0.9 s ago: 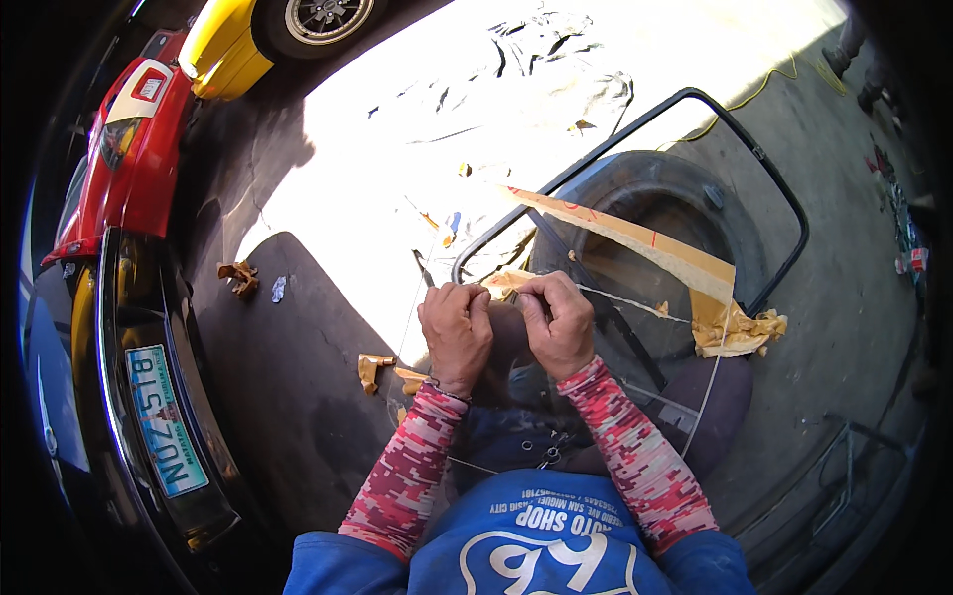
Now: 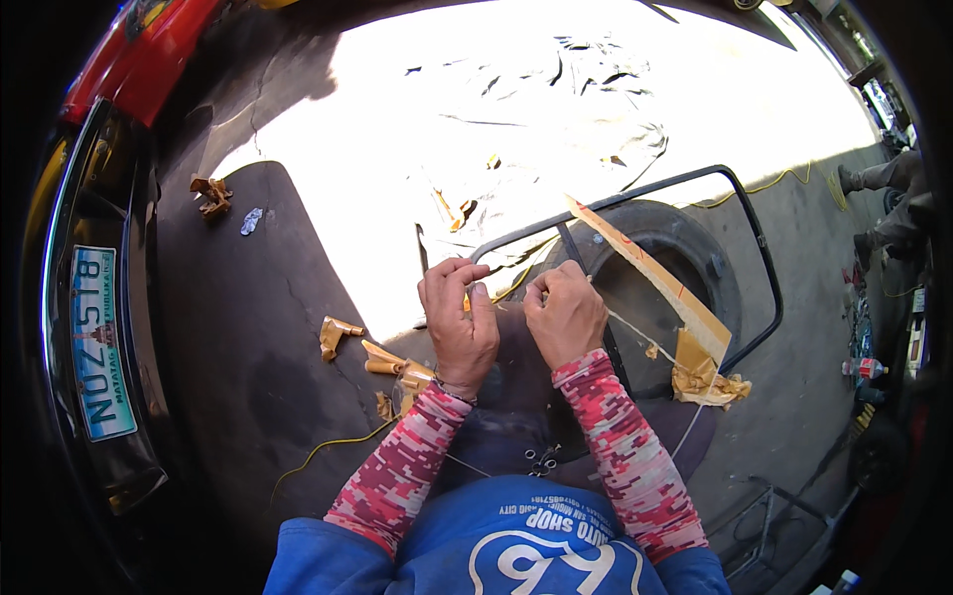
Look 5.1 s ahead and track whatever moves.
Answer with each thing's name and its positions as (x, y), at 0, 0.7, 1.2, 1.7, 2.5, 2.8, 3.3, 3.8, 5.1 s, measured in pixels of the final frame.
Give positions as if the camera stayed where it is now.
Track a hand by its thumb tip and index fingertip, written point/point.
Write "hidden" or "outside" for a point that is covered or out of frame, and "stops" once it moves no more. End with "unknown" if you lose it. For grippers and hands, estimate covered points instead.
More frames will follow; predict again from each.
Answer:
small torn strip of brown paper: (542, 297) hidden hidden (561, 297) hidden hidden (562, 287) (562, 289) (548, 286)
left hand: (477, 289)/(483, 273) (483, 285)/(487, 270) (483, 289)/(485, 270) (485, 289)/(487, 269) (490, 290)/(489, 269) (486, 290)/(485, 270) (510, 298)/(511, 275) (519, 290)/(520, 282) (521, 282)/(522, 281)
right hand: (535, 289)/(542, 289) (541, 291)/(547, 290) (550, 288)/(559, 283) (548, 292)/(558, 292) (547, 288)/(555, 291) (549, 288)/(559, 291) (566, 293)/(571, 300) (578, 291)/(578, 301) (562, 291)/(560, 299)

